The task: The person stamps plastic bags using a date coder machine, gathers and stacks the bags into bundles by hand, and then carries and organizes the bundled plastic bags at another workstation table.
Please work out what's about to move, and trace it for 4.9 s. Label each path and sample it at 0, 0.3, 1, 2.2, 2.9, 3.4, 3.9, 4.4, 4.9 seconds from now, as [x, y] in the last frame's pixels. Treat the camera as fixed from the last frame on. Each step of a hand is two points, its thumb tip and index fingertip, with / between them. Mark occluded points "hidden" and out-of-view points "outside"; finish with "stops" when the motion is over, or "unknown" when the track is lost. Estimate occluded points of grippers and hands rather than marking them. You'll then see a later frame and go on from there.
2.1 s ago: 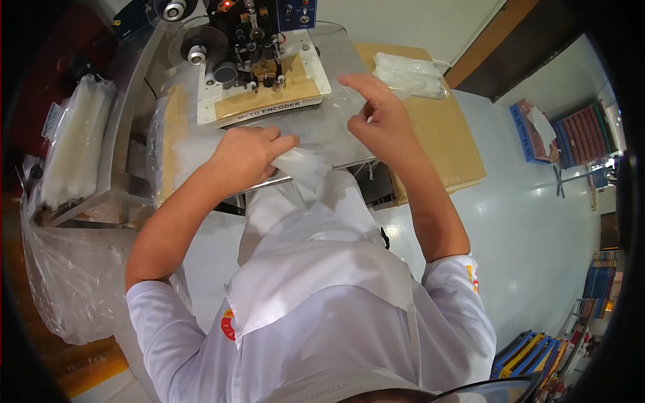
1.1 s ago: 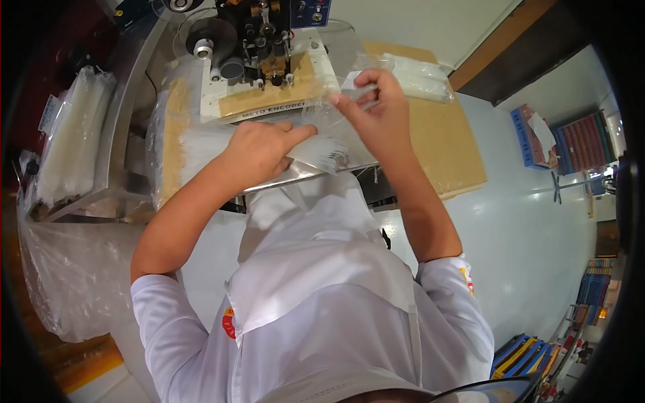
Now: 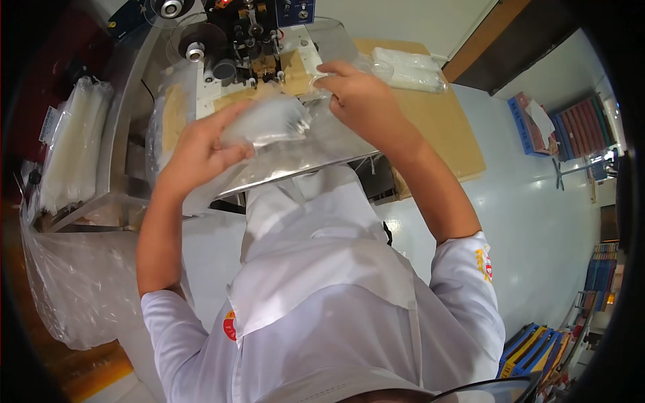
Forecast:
stack of translucent plastic bags: [237, 141] [233, 132] [252, 139] [248, 139] [236, 139] [243, 137] stops
clear packaging bag with white label: [358, 81] [354, 88] [359, 101] [356, 94] [358, 93] [363, 100] [366, 101] [372, 99] [375, 103]
left hand: [245, 151]/[251, 100] [245, 134]/[245, 93] [262, 144]/[275, 109] [270, 140]/[288, 107] [289, 135]/[285, 111] [291, 132]/[289, 108] [296, 133]/[298, 111] [296, 139]/[308, 109] [302, 132]/[306, 99]
right hand: [340, 95]/[320, 80] [312, 116]/[294, 92] [316, 134]/[302, 101] [302, 141]/[307, 101] [307, 130]/[303, 103] [328, 128]/[316, 103] [320, 126]/[313, 100] [329, 124]/[317, 98] [323, 120]/[301, 73]

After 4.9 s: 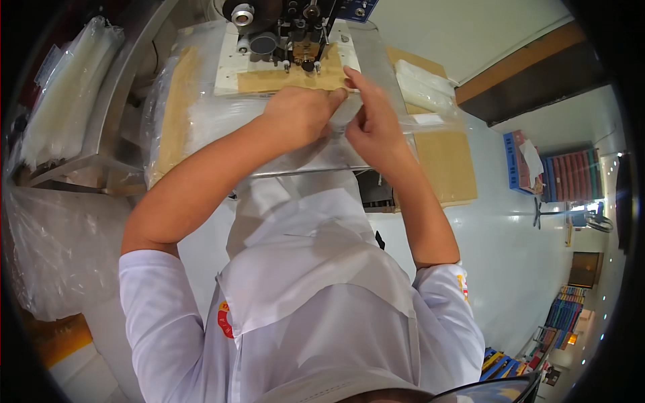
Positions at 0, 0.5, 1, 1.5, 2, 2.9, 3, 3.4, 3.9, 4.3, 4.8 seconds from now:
stack of translucent plastic bags: [262, 116] [272, 115] [289, 111] [297, 112] [299, 118] [301, 127] [301, 127] [312, 134] [310, 137] [308, 138] [302, 137]
clear packaging bag with white label: [413, 123] [383, 95] [384, 88] [391, 84] [379, 73] [371, 68] [376, 67] [383, 76] [403, 81] [403, 83] [388, 88]
left hand: [327, 130]/[338, 98] [331, 130]/[332, 101] [341, 129]/[337, 95] [351, 124]/[347, 82] [349, 124]/[345, 84] [346, 111]/[338, 74] [348, 112]/[341, 74] [359, 134]/[357, 96] [357, 131]/[359, 97] [353, 133]/[358, 101] [349, 131]/[353, 101]
right hand: [355, 124]/[349, 71] [379, 123]/[400, 75] [360, 128]/[369, 109] [386, 109]/[393, 105] [378, 105]/[383, 101] [368, 122]/[378, 115] [385, 116]/[397, 107] [388, 115]/[391, 109] [389, 125]/[394, 122] [388, 119]/[391, 120] [388, 127]/[396, 120]

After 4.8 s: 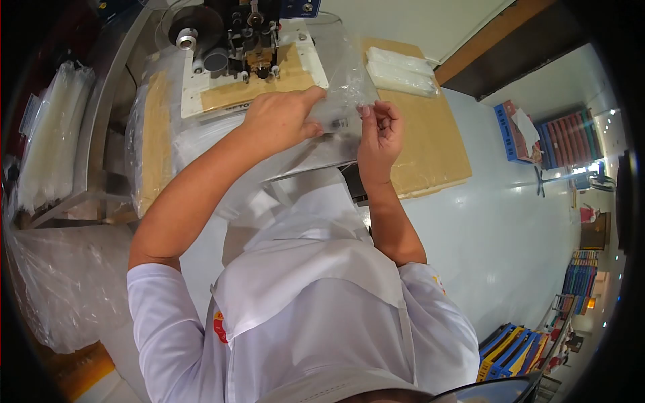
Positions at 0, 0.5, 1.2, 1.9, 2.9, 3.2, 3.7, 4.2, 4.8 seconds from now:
stack of translucent plastic bags: [270, 144] [270, 142] [269, 143] [275, 138] [279, 133] [279, 134] [279, 143] [270, 139] [269, 134]
clear packaging bag with white label: [351, 79] [355, 68] [366, 73] [361, 78] [350, 67] [365, 73] [374, 99] [398, 146] [399, 133]
left hand: [316, 130]/[315, 98] [315, 129]/[316, 97] [316, 130]/[316, 96] [312, 126]/[315, 99] [321, 115]/[317, 81] [324, 112]/[318, 80] [322, 124]/[329, 91] [313, 131]/[328, 106] [310, 143]/[327, 105]
right hand: [357, 118]/[364, 109] [350, 124]/[344, 106] [340, 119]/[346, 107] [346, 113]/[357, 109] [339, 117]/[348, 114] [344, 116]/[351, 117] [338, 134]/[345, 130] [341, 155]/[356, 128] [328, 135]/[333, 92]

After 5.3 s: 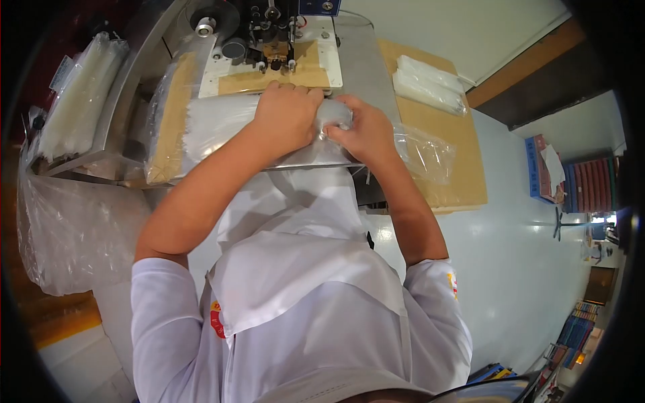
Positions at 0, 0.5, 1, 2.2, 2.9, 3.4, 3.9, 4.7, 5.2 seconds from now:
clear packaging bag with white label: [403, 147] [396, 126] [375, 121] [380, 131] [375, 131] [374, 129] [385, 131] [379, 134] [377, 134]
left hand: [308, 125]/[311, 102] [294, 131]/[301, 104] [296, 128]/[304, 108] [300, 117]/[306, 96] [306, 129]/[313, 111] [307, 125]/[329, 103] [313, 132]/[333, 101] [308, 129]/[321, 107] [311, 132]/[320, 108]
right hand: [329, 130]/[337, 102] [318, 138]/[327, 85] [336, 106]/[348, 105] [345, 129]/[354, 105] [340, 126]/[341, 100] [332, 121]/[334, 85] [327, 117]/[330, 103] outside outside

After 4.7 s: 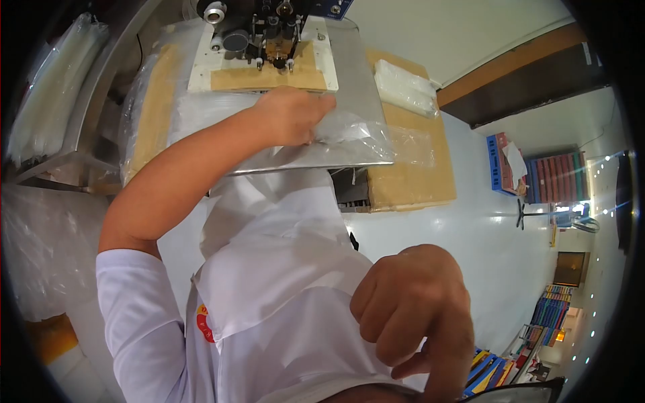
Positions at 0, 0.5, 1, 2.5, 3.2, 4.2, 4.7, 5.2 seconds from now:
stack of translucent plastic bags: [254, 117] [252, 116] [260, 122] [268, 129] [275, 138] [275, 144] [289, 141] [295, 133]
clear packaging bag with white label: [375, 138] [373, 138] [387, 141] [387, 142] [354, 128] [334, 141] [330, 137] [310, 134]
left hand: [305, 131]/[317, 109] [308, 134]/[317, 110] [306, 134]/[318, 108] [304, 145]/[344, 90] [279, 162]/[287, 134] [251, 168]/[288, 108] [253, 171]/[260, 106] [244, 158]/[224, 111]
right hand: [406, 393]/outside [433, 378]/[424, 394] [335, 142]/[343, 106] [326, 144]/[338, 103] [319, 145]/[322, 81] [314, 167]/[304, 120] [299, 169]/[293, 118] [340, 165]/[330, 112]

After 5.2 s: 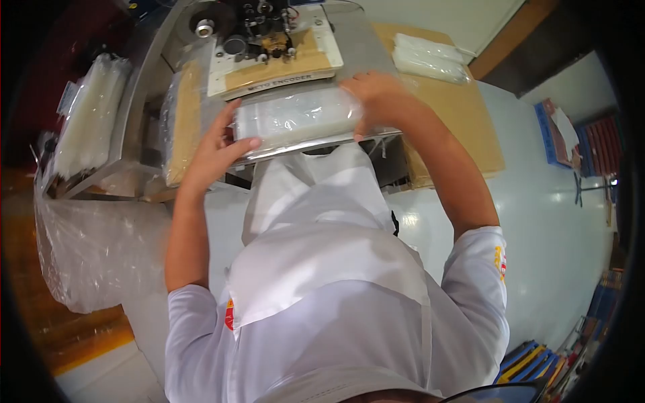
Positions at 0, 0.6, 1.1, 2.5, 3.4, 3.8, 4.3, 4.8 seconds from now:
stack of translucent plastic bags: [307, 113] [326, 108] [317, 105] [275, 137] [266, 129] [257, 48] [270, 96] [277, 122]
clear packaging bag with white label: [322, 111] [341, 110] [327, 105] [281, 134] [274, 127] [263, 61] [283, 100] [294, 120]
left hand: [258, 141]/[241, 105] [242, 107]/[240, 92] [245, 112]/[233, 93] [257, 170]/[234, 122] [190, 141]/[201, 117] [161, 64]/outside [302, 142]/[354, 64] [195, 153]/[207, 120]
right hand: [361, 138]/[342, 88] [403, 106]/[421, 85] [372, 80]/[396, 68] [322, 151]/[295, 95] [289, 149]/[273, 101] [252, 122]/[257, 37] [274, 128]/[256, 60] [472, 71]/[473, 63]

